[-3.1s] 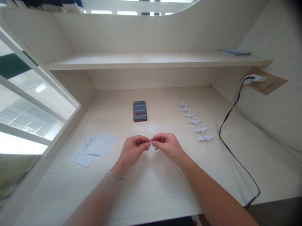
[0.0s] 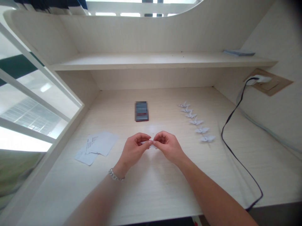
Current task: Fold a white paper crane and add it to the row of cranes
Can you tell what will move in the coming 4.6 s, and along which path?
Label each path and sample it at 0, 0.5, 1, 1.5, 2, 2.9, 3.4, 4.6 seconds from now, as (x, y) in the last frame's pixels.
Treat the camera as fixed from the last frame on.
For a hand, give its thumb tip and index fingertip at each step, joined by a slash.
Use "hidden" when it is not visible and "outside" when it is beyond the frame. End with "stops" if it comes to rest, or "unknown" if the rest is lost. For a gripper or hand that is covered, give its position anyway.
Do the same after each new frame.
right hand: (154, 142)/(155, 141) (157, 137)/(157, 134) (156, 140)/(157, 137) (155, 140)/(157, 137) (155, 144)/(156, 139) (160, 145)/(158, 141) (158, 143)/(157, 139) (159, 147)/(156, 148)

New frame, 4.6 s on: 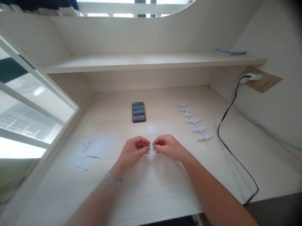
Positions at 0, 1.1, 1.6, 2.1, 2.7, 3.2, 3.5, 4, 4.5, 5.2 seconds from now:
partly folded white origami paper: (151, 148) (150, 139) (152, 140) (152, 145) (149, 145) (149, 146) (149, 147) (149, 146) stops
right hand: (156, 148)/(153, 150) (152, 144)/(153, 132) (153, 140)/(154, 130) (154, 140)/(152, 137) (151, 145)/(149, 145) stops

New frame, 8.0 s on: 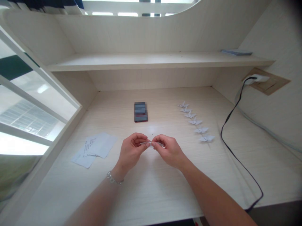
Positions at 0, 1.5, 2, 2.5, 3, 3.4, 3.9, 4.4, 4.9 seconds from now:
left hand: (150, 144)/(147, 139) (150, 144)/(148, 137) (148, 144)/(148, 137) (148, 146)/(149, 142) (148, 144)/(147, 141) (149, 145)/(149, 143) (149, 145)/(148, 143) (150, 147)/(150, 144) (150, 145)/(148, 142)
right hand: (153, 143)/(152, 145) (154, 143)/(152, 146) (154, 143)/(152, 146) (153, 145)/(151, 147) (155, 144)/(152, 144) (155, 146)/(152, 147) (156, 145)/(153, 147) (157, 149)/(153, 151) (159, 146)/(153, 146)

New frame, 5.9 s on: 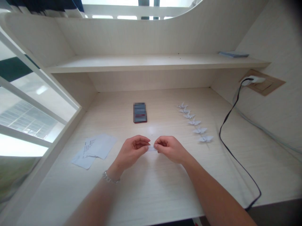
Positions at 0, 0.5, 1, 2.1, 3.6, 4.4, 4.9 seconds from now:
partly folded white origami paper: (151, 148) (152, 140) (151, 140) (150, 137) (151, 137) (150, 136) (152, 133)
left hand: (148, 148)/(150, 142) (152, 145)/(151, 141) (150, 143)/(150, 143) (149, 141)/(149, 141) (150, 141)/(151, 140) (148, 141)/(150, 138) (149, 142)/(155, 138)
right hand: (156, 146)/(155, 149) (155, 138)/(154, 141) (153, 141)/(152, 145) (153, 140)/(150, 139) (153, 140)/(152, 139) (153, 140)/(149, 137) (154, 138)/(152, 135)

